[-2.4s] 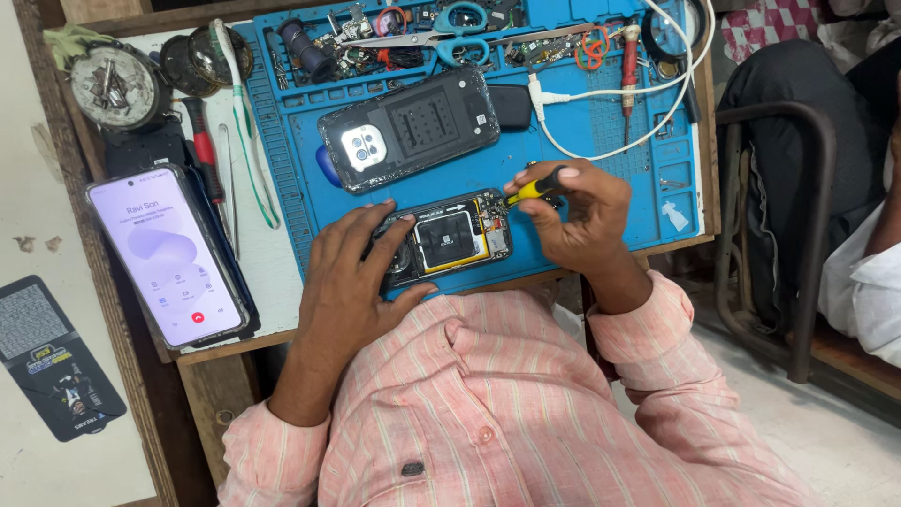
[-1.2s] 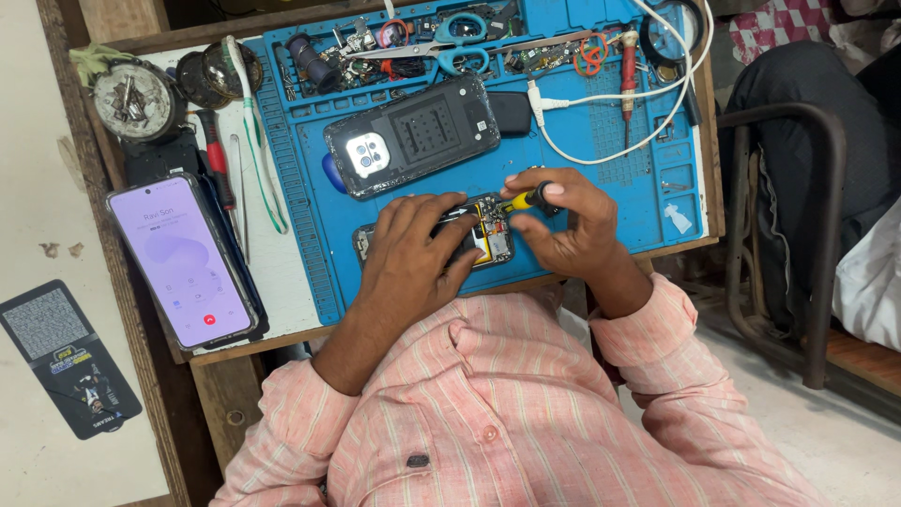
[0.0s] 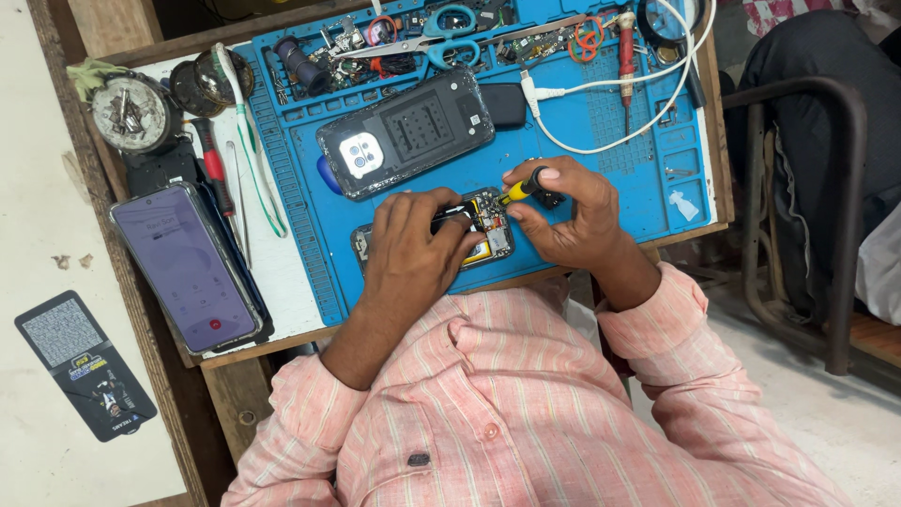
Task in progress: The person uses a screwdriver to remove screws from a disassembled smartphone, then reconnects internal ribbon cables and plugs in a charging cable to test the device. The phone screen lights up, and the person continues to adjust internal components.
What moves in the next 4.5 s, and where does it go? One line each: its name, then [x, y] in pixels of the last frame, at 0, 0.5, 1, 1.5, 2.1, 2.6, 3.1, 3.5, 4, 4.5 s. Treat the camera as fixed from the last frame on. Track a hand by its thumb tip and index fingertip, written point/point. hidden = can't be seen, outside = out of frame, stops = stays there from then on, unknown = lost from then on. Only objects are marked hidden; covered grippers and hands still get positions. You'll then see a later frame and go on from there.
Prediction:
yellow and black screwdriver: [521, 190] [527, 190] [515, 195] [520, 189] [520, 192] [519, 191] [515, 199] [509, 198] [511, 196] [539, 188]
left hand: [483, 240]/[465, 220] [476, 246]/[464, 212] [476, 246]/[467, 198] [477, 245]/[466, 200] [475, 245]/[466, 200] [474, 244]/[466, 203] [475, 246]/[463, 195] [476, 245]/[462, 196] [476, 251]/[464, 191] [477, 259]/[447, 167]
right hand: [508, 208]/[545, 170] [512, 209]/[555, 176] [502, 214]/[530, 187] [496, 216]/[545, 175] [489, 217]/[541, 175] [492, 216]/[541, 176] [489, 224]/[533, 179] [500, 217]/[529, 187] [503, 231]/[536, 191] [518, 209]/[575, 163]

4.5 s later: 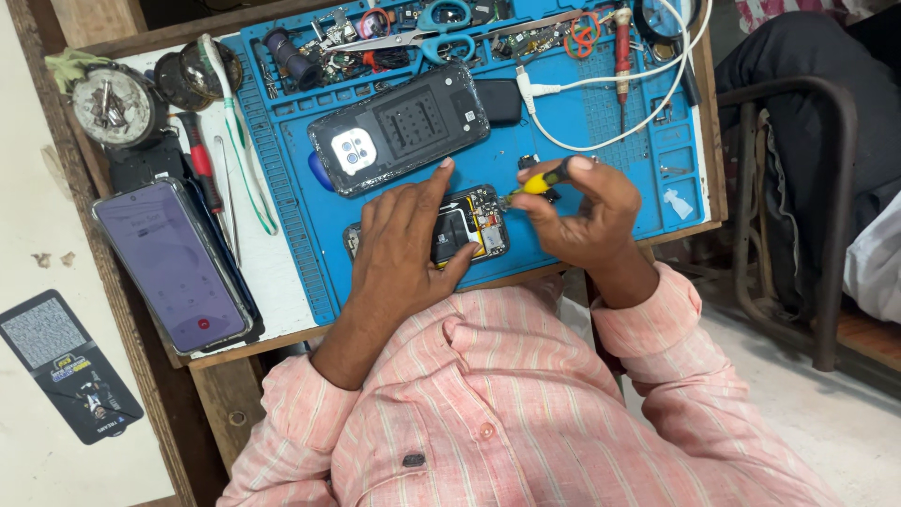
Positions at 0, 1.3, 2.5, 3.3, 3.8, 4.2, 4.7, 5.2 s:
yellow and black screwdriver: [538, 183] [518, 204] [521, 199] [518, 202] [527, 195] [550, 195] [568, 183] [530, 208]
left hand: [473, 254]/[444, 160] [470, 254]/[446, 167] [470, 241]/[454, 178] [470, 240]/[451, 195] [469, 241]/[456, 199] [495, 227]/[489, 215] [394, 165]/[391, 150] [436, 208]/[430, 193]
right hand: [516, 204]/[575, 158] [502, 237]/[540, 195] [509, 215]/[544, 185] [508, 215]/[544, 184] [524, 207]/[557, 177] [545, 211]/[596, 177] [560, 196]/[617, 170] [528, 217]/[559, 191]

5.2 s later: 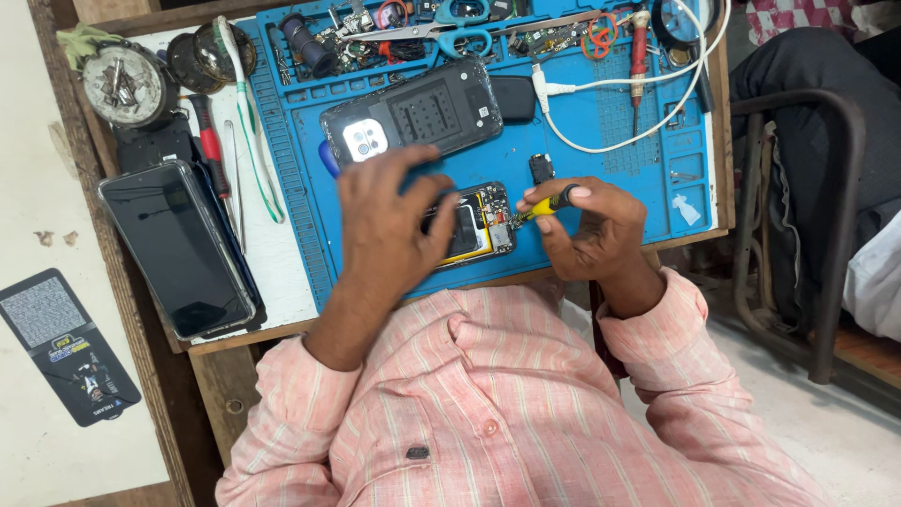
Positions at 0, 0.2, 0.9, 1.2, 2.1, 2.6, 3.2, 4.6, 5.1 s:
yellow and black screwdriver: [546, 206] [542, 207] [532, 221] [536, 230] [539, 215] [533, 221] [540, 207] [552, 207] [546, 210]
left hand: [451, 201]/[445, 186] [484, 241]/[480, 201] [485, 237]/[474, 215] [483, 236]/[468, 225] [476, 234]/[480, 221] [477, 233]/[479, 220] [477, 231]/[480, 218] [476, 230]/[481, 219] [486, 230]/[480, 220]
right hand: [543, 215]/[578, 189] [541, 214]/[576, 189] [523, 241]/[554, 212] [525, 235]/[547, 224] [533, 224]/[567, 196] [533, 231]/[560, 214] [530, 219]/[568, 191] [541, 217]/[586, 189] [535, 220]/[573, 191]

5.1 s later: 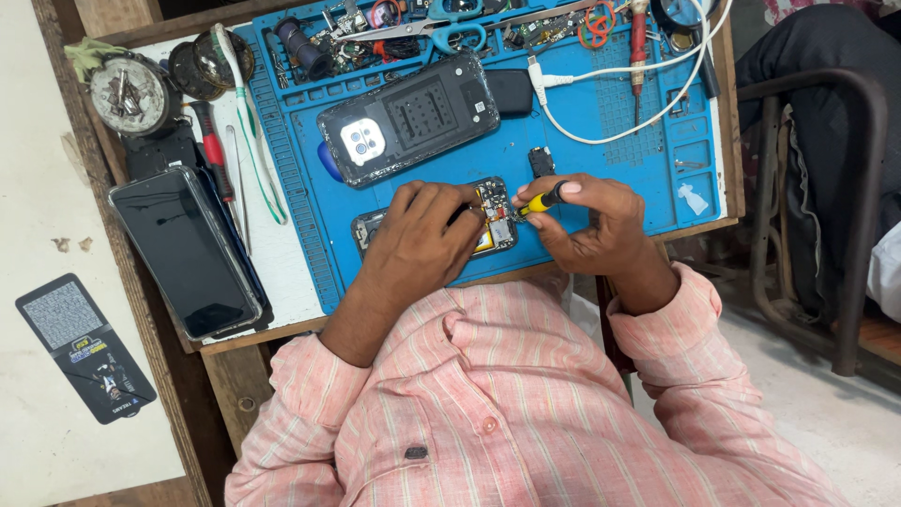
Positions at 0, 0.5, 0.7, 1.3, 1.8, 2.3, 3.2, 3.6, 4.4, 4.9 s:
yellow and black screwdriver: [538, 203] [530, 205] [538, 201] [535, 196] [540, 205] [553, 198] [556, 223] [567, 217] [557, 202] [544, 203]
right hand: [529, 214]/[563, 182] [528, 212]/[554, 188] [520, 213]/[559, 184] [515, 205]/[546, 174] [523, 216]/[557, 186] [539, 210]/[580, 176] [521, 225]/[557, 207] [510, 237]/[550, 194] [520, 208]/[564, 181] [525, 222]/[560, 193]

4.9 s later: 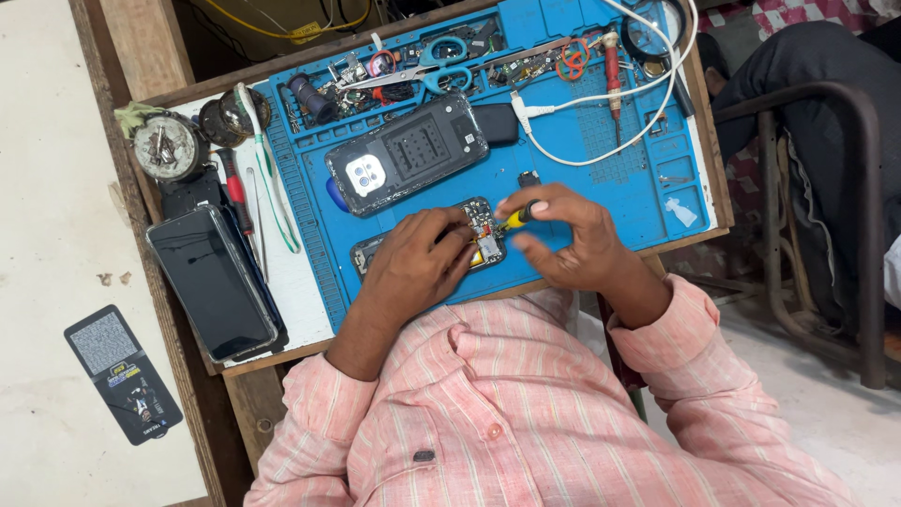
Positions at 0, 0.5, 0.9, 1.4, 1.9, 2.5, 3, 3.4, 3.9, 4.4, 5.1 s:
yellow and black screwdriver: [515, 218] [518, 215] [517, 215] [533, 207] [556, 191] [512, 159] [488, 205] stops
opened smartphone with exposed battery: [428, 245] [427, 241] [426, 243] [428, 244] [430, 242] [426, 247] [427, 262] [414, 271] [348, 221] [333, 230] [341, 229]
left hand: [473, 249]/[467, 235] [471, 249]/[469, 237] [472, 252]/[469, 239] [469, 252]/[472, 236] [470, 249]/[465, 240] [459, 307]/[439, 227] [397, 323]/[366, 251] [377, 328]/[346, 274] [346, 259]/[350, 163] [311, 268]/[351, 168] [337, 267]/[362, 168]
right hand: [514, 241]/[540, 211] [517, 230]/[544, 197] [512, 225]/[538, 189] [531, 218]/[576, 185] [548, 205]/[597, 169] [522, 197]/[506, 170] [490, 291]/[461, 216] [480, 299]/[450, 218] [404, 289]/[421, 187] [435, 247]/[430, 234] [433, 236]/[426, 227]

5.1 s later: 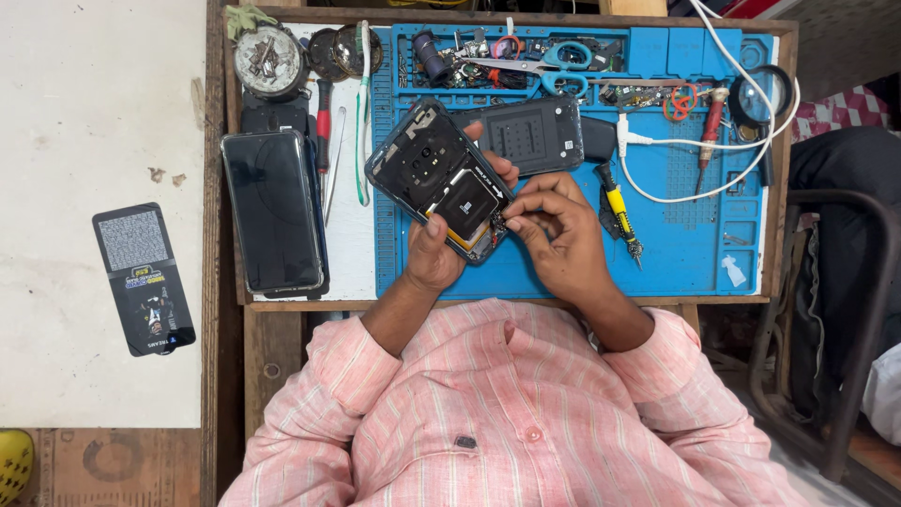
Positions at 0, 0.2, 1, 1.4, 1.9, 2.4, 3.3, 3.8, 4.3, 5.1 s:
opened smartphone with exposed battery: [439, 182] [437, 180] [443, 179] [440, 175] [440, 178] [444, 179] [444, 192] [443, 196] [446, 205] [463, 207]
left hand: [438, 217]/[468, 128] [431, 211]/[464, 126] [449, 222]/[466, 128] [405, 190]/[457, 119] [415, 193]/[456, 121] [451, 225]/[461, 126] [469, 249]/[456, 136] [469, 262]/[451, 140] [477, 257]/[448, 144] [500, 262]/[463, 149]

